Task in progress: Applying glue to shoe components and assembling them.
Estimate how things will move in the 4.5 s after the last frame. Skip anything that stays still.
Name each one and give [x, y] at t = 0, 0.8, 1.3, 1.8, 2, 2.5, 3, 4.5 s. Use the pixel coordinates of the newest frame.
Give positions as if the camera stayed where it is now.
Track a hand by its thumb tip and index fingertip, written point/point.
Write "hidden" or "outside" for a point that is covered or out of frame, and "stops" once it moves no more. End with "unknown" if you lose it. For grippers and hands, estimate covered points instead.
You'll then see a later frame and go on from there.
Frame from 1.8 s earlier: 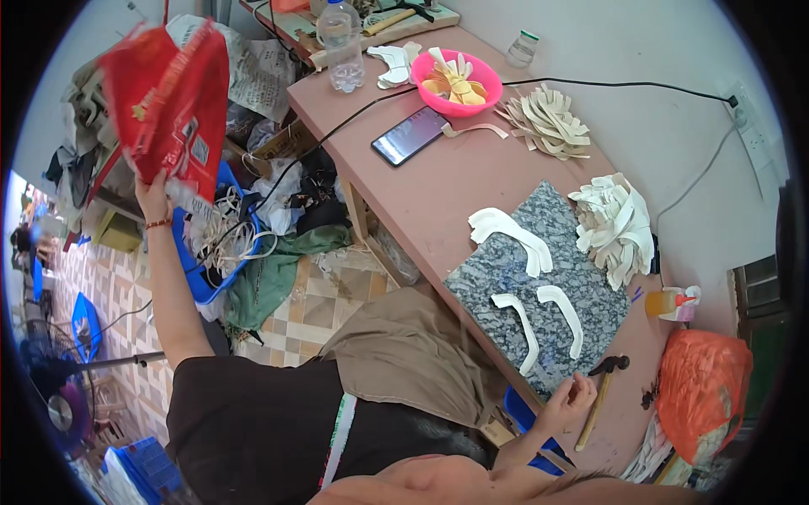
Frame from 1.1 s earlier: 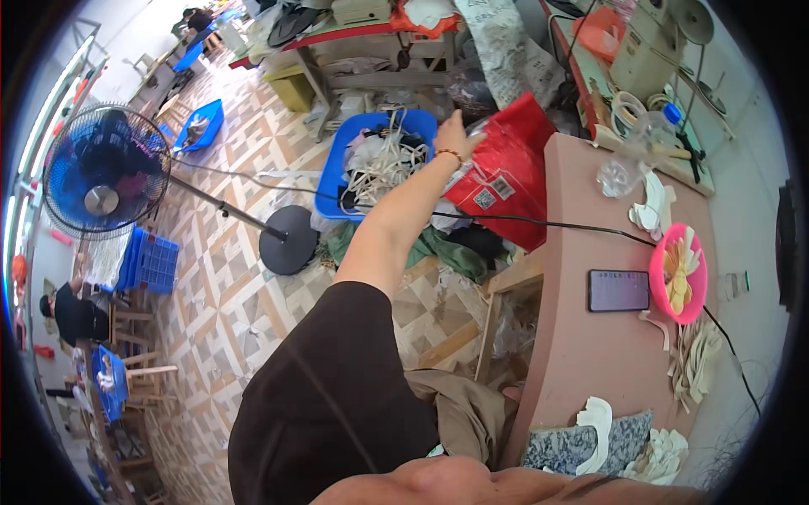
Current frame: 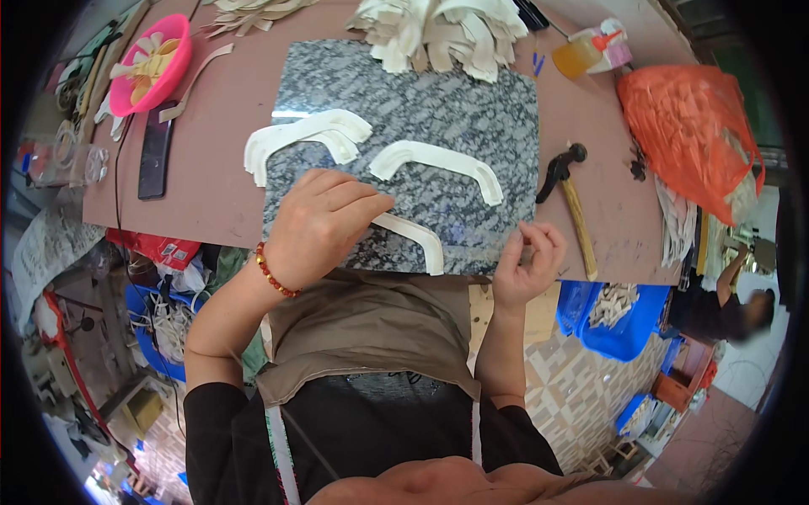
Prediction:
black hammer with wooden handle: [569, 193] [569, 186] [590, 250] [556, 259] [538, 267] [519, 244] [514, 250] [496, 265]
curved white shoe strip: [404, 227] [380, 219] [382, 223] [416, 209] [347, 206] [344, 209] [334, 224] [392, 235]
left hand: [364, 219]/[385, 203] [330, 227]/[342, 206] [331, 211]/[347, 190] [375, 226]/[398, 221] [423, 244]/[431, 240] [413, 243]/[429, 232] [400, 253]/[422, 228] [349, 247]/[367, 236]
right hand: [517, 233]/[524, 224] [560, 181]/[571, 166] [574, 227]/[577, 229] [540, 255]/[543, 243] [513, 265]/[520, 247] [473, 241]/[490, 225] [462, 247]/[483, 234] [442, 266]/[461, 249]

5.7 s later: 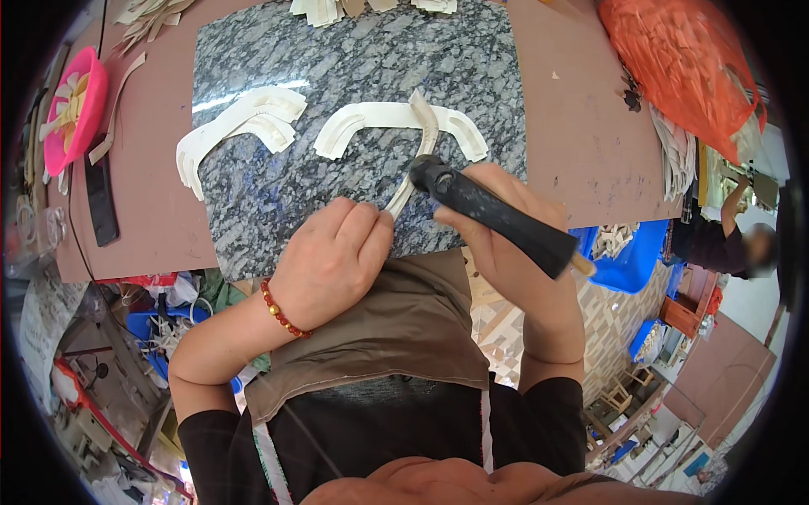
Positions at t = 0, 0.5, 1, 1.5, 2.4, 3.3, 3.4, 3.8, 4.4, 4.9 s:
black hammer with wooden handle: [503, 221] [473, 243] [476, 246] [419, 256] [565, 192] [570, 192] [579, 182] [528, 204] [540, 208] [523, 192]
curved white shoe strip: [403, 193] [419, 171] [419, 177] [424, 170] [508, 104] [508, 104] [508, 104] [479, 157] [309, 61] [158, 127]
curved white shoe strip: [397, 115] [397, 115] [397, 115] [397, 115] [397, 115] [397, 115] [397, 115] [495, 123] [440, 107] [440, 107]
left hand: [367, 243]/[388, 218] [349, 236]/[365, 223] [330, 252]/[350, 230] [329, 243]/[323, 228] [458, 402]/[421, 378] [386, 309]/[397, 293] [405, 245]/[429, 219] [472, 145]/[483, 115] [331, 113]/[343, 98] [235, 114]/[233, 75]
right hand: [433, 215]/[454, 195] [418, 245]/[443, 230] [424, 254]/[432, 231] [386, 253]/[395, 235] [571, 183]/[555, 182] [557, 189]/[547, 183] [583, 169]/[562, 168] [518, 208]/[508, 211] [513, 221]/[515, 209] [500, 200]/[503, 188]

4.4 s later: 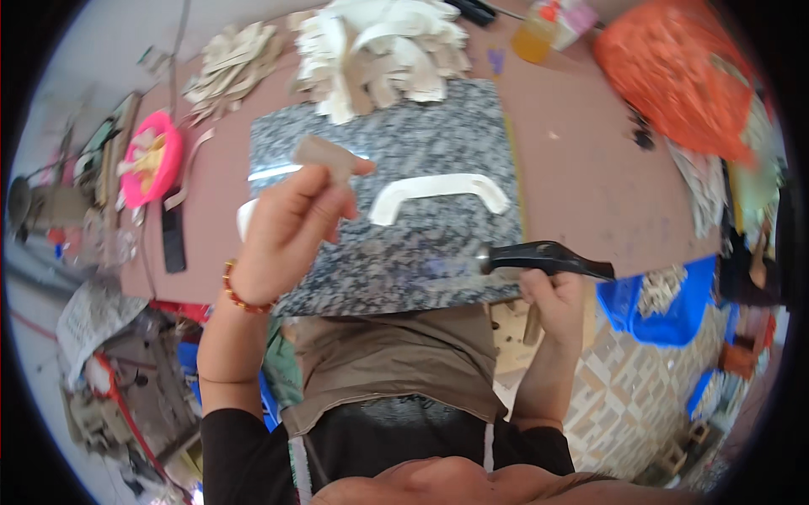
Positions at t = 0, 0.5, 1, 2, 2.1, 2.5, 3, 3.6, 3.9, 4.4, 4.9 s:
black hammer with wooden handle: [541, 263] [526, 250] [522, 247] [503, 289] [504, 287] [519, 273] [492, 278] [485, 267] [473, 261] [471, 262] [455, 268]
curved white shoe strip: [324, 157] [223, 193] stops
curved white shoe strip: [248, 212] [248, 212] [321, 139] [360, 297] [361, 295] [361, 293] [370, 282] [379, 277] [362, 303] [380, 286] [362, 327]
left hand: [340, 196]/[350, 184] [281, 191]/[277, 161] [332, 154]/[341, 135] [408, 257]/[435, 237] [408, 259]/[434, 240] [396, 263]/[427, 245] [395, 262]/[419, 245] [387, 260]/[397, 246] [387, 268]/[403, 248] [388, 271]/[394, 251] [385, 276]/[393, 252]
right hand: [516, 277]/[518, 267] [504, 259]/[508, 248] [497, 253]/[501, 244] [460, 292]/[472, 272] [459, 291]/[471, 271] [468, 273]/[485, 254] [452, 275]/[467, 256] [439, 270]/[457, 254] [432, 262]/[447, 243] [428, 266]/[439, 243] [418, 266]/[429, 246]

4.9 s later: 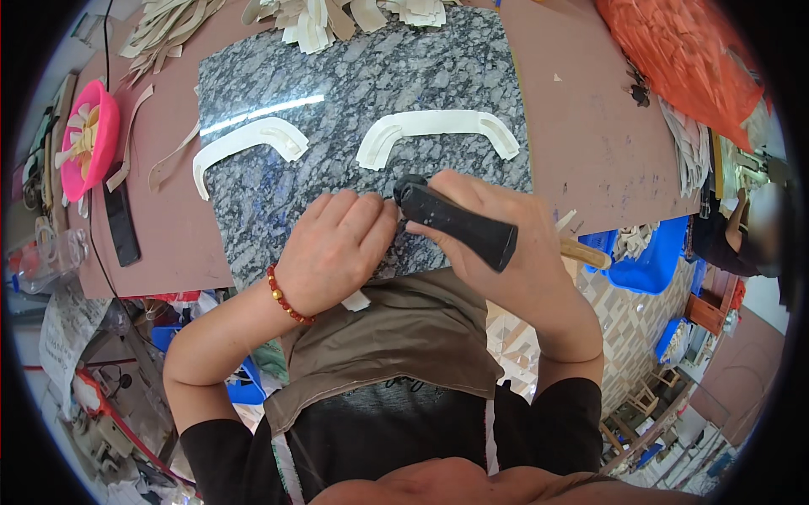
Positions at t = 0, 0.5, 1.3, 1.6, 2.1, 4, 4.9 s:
black hammer with wooden handle: [470, 225] [487, 224] [480, 222] [477, 230] [474, 252] [447, 267] [453, 261]
curved white shoe strip: [358, 298] [395, 216] [386, 221] [380, 229] [398, 239] [356, 248] [360, 241]
left hand: [377, 234]/[387, 205] [374, 248]/[385, 216] [352, 260]/[366, 229] [341, 278]/[351, 247] [362, 244]/[376, 225] [323, 307]/[319, 294] [268, 270]/[261, 256]
right hand: [424, 223]/[438, 199] [422, 222]/[437, 201] [421, 227]/[436, 209] [421, 234]/[433, 214] [421, 254]/[439, 232] [400, 264]/[417, 254] [405, 262]/[418, 249]

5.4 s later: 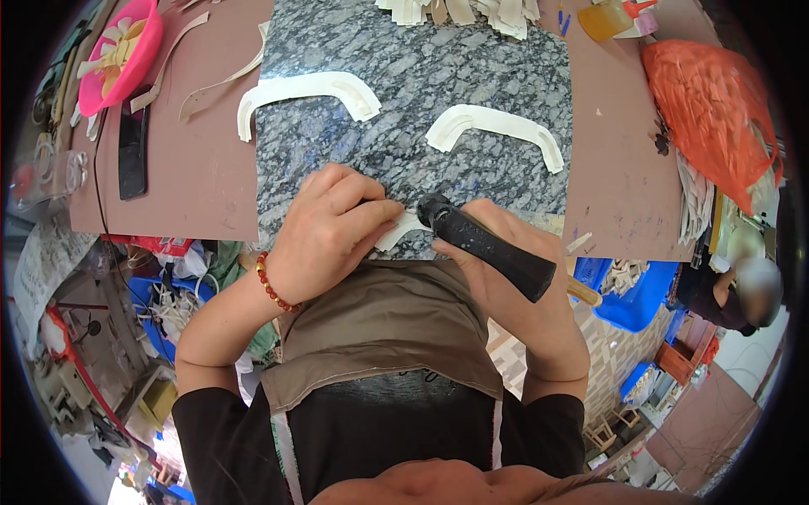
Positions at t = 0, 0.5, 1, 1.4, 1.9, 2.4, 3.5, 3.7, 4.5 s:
black hammer with wooden handle: [498, 250] [496, 249] [499, 251] [485, 252] [490, 257] [482, 252] [469, 258] [458, 256] [515, 276]
curved white shoe strip: [407, 225] [406, 225] [415, 222] [400, 229] [405, 227] [398, 229] [390, 236] [379, 240] [420, 243]
left hand: [376, 224]/[396, 206] [373, 231]/[396, 212] [375, 245]/[399, 217] [377, 246]/[385, 220] [373, 249]/[390, 223] [373, 254]/[384, 235] [370, 260]/[371, 245] [372, 254]/[373, 239] [388, 246]/[402, 232]
right hand: [443, 244]/[466, 231] [439, 243]/[468, 230] [440, 244]/[456, 226] [436, 245]/[452, 229] [435, 249]/[445, 233] [430, 250]/[446, 230] [422, 259]/[433, 238] [423, 263]/[433, 244] [461, 282]/[483, 259]

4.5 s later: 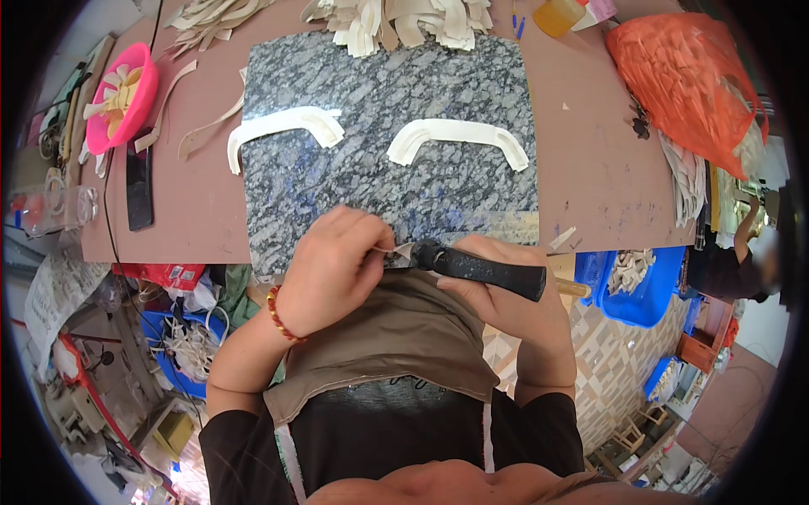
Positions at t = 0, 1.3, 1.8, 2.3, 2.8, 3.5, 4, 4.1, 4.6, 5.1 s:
black hammer with wooden handle: [493, 273] [511, 212] [501, 214] [497, 247] [487, 252] [498, 230] [491, 246] [452, 268] [446, 273] [447, 262]
curved white shoe strip: [399, 251] [326, 232] [329, 237] [319, 232] [389, 239] [407, 220] [397, 227] [422, 201] [422, 206] [421, 208]
left hand: [371, 257]/[381, 242] [402, 239]/[425, 213] [409, 241]/[422, 213] [389, 253]/[402, 237] [350, 267]/[372, 243] [374, 246]/[392, 225] [362, 258]/[378, 239] [358, 255]/[368, 239] [335, 261]/[354, 245] [329, 259]/[339, 242]
right hand: [441, 283]/[460, 260] [457, 213]/[473, 196] [452, 214]/[469, 192] [449, 241]/[462, 218] [441, 258]/[451, 237] [443, 228]/[463, 211] [431, 239]/[437, 219] [419, 254]/[427, 238] [409, 267]/[422, 246] [390, 265]/[403, 248]

